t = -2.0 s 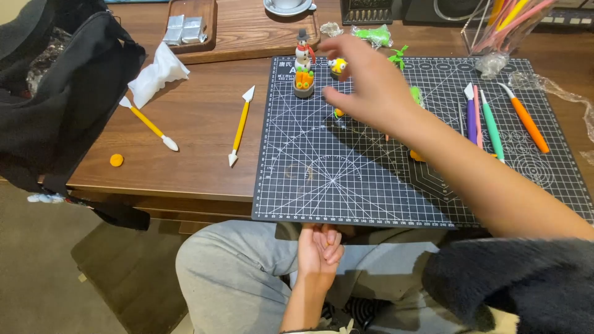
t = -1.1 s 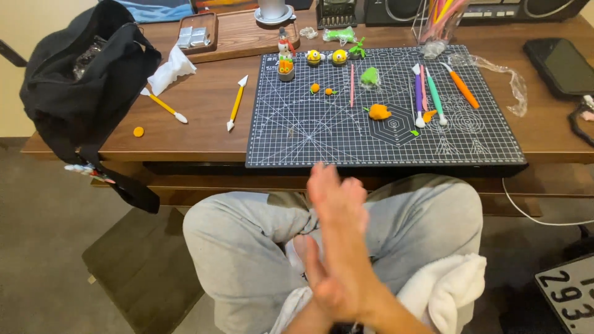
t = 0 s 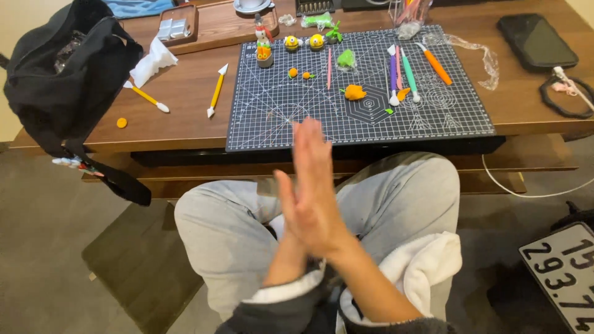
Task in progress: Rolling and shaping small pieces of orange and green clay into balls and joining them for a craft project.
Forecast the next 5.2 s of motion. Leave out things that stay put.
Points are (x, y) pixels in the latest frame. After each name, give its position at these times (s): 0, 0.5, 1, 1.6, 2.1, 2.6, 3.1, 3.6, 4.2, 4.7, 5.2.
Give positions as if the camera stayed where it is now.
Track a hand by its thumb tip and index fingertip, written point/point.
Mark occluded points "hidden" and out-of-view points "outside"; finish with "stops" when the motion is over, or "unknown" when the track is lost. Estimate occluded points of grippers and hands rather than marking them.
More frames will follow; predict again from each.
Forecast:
small orange clay ball: hidden hidden hidden hidden hidden (323, 221) (310, 219) (308, 213) (308, 206) hidden hidden
left hand: (284, 171)/(298, 126) (293, 201)/(311, 148) (271, 213)/(294, 144) (280, 208)/(297, 144) (278, 190)/(304, 151) (316, 176)/(333, 165) (298, 177)/(317, 157) (290, 177)/(313, 158) (300, 176)/(309, 164) (277, 188)/(299, 159) (268, 204)/(277, 161)
right hand: (294, 190)/(304, 120) (320, 182)/(327, 123) (308, 197)/(319, 141) (308, 211)/(320, 159) (279, 187)/(308, 137) (348, 170)/(311, 143) (321, 217)/(319, 208) (309, 215)/(306, 208) (307, 211)/(298, 184) (265, 189)/(286, 148) (284, 190)/(289, 135)

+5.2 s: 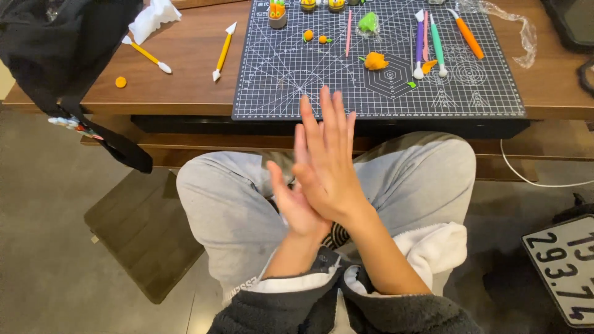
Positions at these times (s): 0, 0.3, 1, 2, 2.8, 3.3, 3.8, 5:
small orange clay ball: hidden hidden (320, 193) hidden (341, 194) hidden hidden hidden
large orange clay lump: (376, 61) (376, 61) (380, 62) (327, 150) (360, 69) (378, 73) (392, 76) (398, 64)
left hand: (277, 177)/(289, 132) (284, 172)/(289, 128) (309, 154)/(327, 140) (328, 150)/(334, 141) (307, 143)/(341, 140) (335, 232)/(340, 226) (328, 246)/(327, 250) (305, 158)/(325, 146)
right hand: (297, 164)/(305, 102) (314, 156)/(306, 115) (380, 66)/(391, 61) (337, 149)/(345, 156) (362, 80)/(354, 85) (382, 52)/(372, 58) (393, 50)/(383, 50) (337, 181)/(338, 177)

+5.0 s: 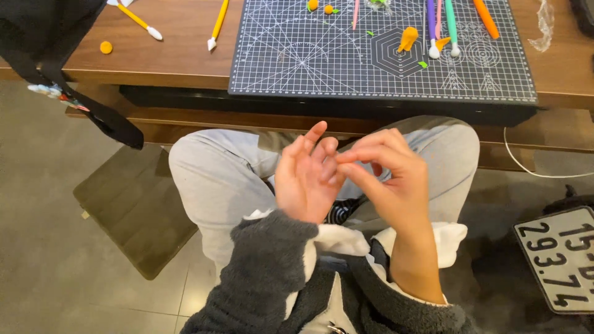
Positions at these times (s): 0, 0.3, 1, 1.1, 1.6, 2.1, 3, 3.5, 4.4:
small orange clay ball: hidden (319, 167) (371, 152) (392, 143) (411, 150) (453, 173) (404, 176) (384, 201) (378, 171)
left hand: (304, 139)/(326, 127) (277, 137)/(317, 115) (363, 155)/(368, 117) (386, 153)/(392, 120) (410, 154)/(415, 145) (447, 176)/(456, 160) (403, 188)/(406, 166) (375, 201)/(377, 171) (372, 178)/(385, 161)
right hand: (339, 164)/(340, 161) (321, 167)/(319, 155) (374, 151)/(359, 144) (395, 147)/(380, 138) (411, 155)/(420, 147) (453, 174)/(446, 161) (408, 174)/(411, 168) (389, 198)/(385, 187) (384, 168)/(370, 166)

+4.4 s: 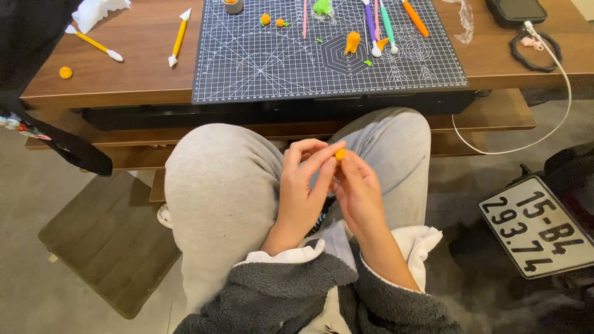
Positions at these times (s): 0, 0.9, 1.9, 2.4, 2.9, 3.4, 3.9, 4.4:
left hand: (333, 157)/(342, 141) (274, 61)/(306, 29) (286, 101)/(295, 62) (259, 115)/(269, 54) (275, 118)/(276, 58) (286, 121)/(292, 61) (257, 112)/(285, 64) (283, 106)/(316, 84)
right hand: (345, 152)/(334, 153) (320, 52)/(332, 10) (295, 86)/(339, 33) (328, 98)/(344, 48) (308, 109)/(324, 60) (300, 96)/(313, 48) (287, 97)/(299, 50) (291, 114)/(295, 71)

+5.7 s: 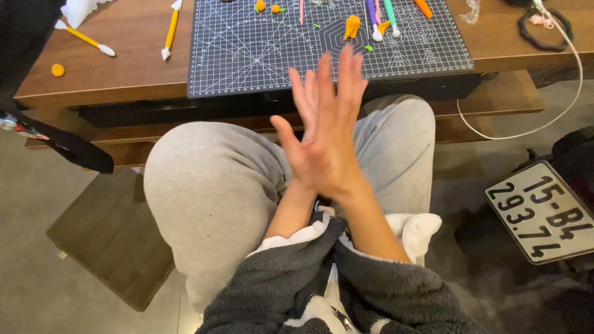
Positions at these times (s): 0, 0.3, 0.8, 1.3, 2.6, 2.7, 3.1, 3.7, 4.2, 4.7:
small orange clay ball: hidden hidden hidden hidden (336, 148) (346, 147) (368, 136) (363, 145) (352, 142) hidden
left hand: (276, 115)/(290, 71) (261, 120)/(277, 64) (265, 124)/(279, 61) (277, 122)/(298, 68) (299, 96)/(351, 82) (303, 96)/(353, 82) (345, 129)/(375, 130) (354, 140)/(371, 155) (330, 117)/(364, 117) (302, 100)/(341, 80)
right hand: (303, 126)/(316, 54) (308, 132)/(317, 65) (308, 119)/(314, 64) (321, 99)/(322, 55) (334, 148)/(333, 145) (342, 146)/(344, 140) (365, 142)/(369, 123) (354, 145)/(363, 129) (346, 145)/(352, 133) (332, 126)/(334, 73)

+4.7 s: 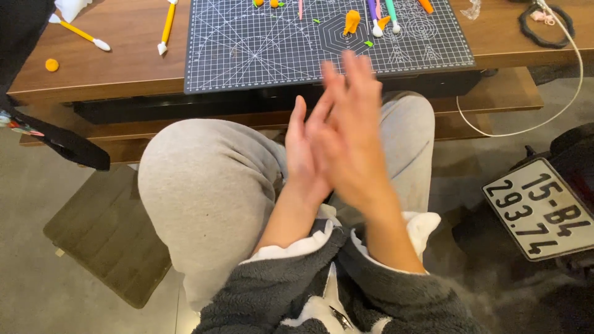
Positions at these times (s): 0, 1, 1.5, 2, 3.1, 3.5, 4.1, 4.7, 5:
small orange clay ball: hidden hidden hidden (315, 146) (307, 147) (311, 148) (349, 150) stops
left hand: (300, 95)/(340, 75) (275, 105)/(310, 64) (289, 104)/(319, 77) (294, 101)/(317, 74) (269, 101)/(300, 68) (263, 100)/(309, 63) (341, 148)/(363, 150) (341, 149)/(357, 166) (341, 147)/(359, 160)
right hand: (330, 121)/(332, 67) (303, 123)/(299, 59) (292, 111)/(286, 51) (411, 95)/(352, 72) (312, 152)/(307, 141) (309, 148)/(313, 140) (345, 146)/(354, 139) (337, 152)/(349, 132) (338, 153)/(347, 132)

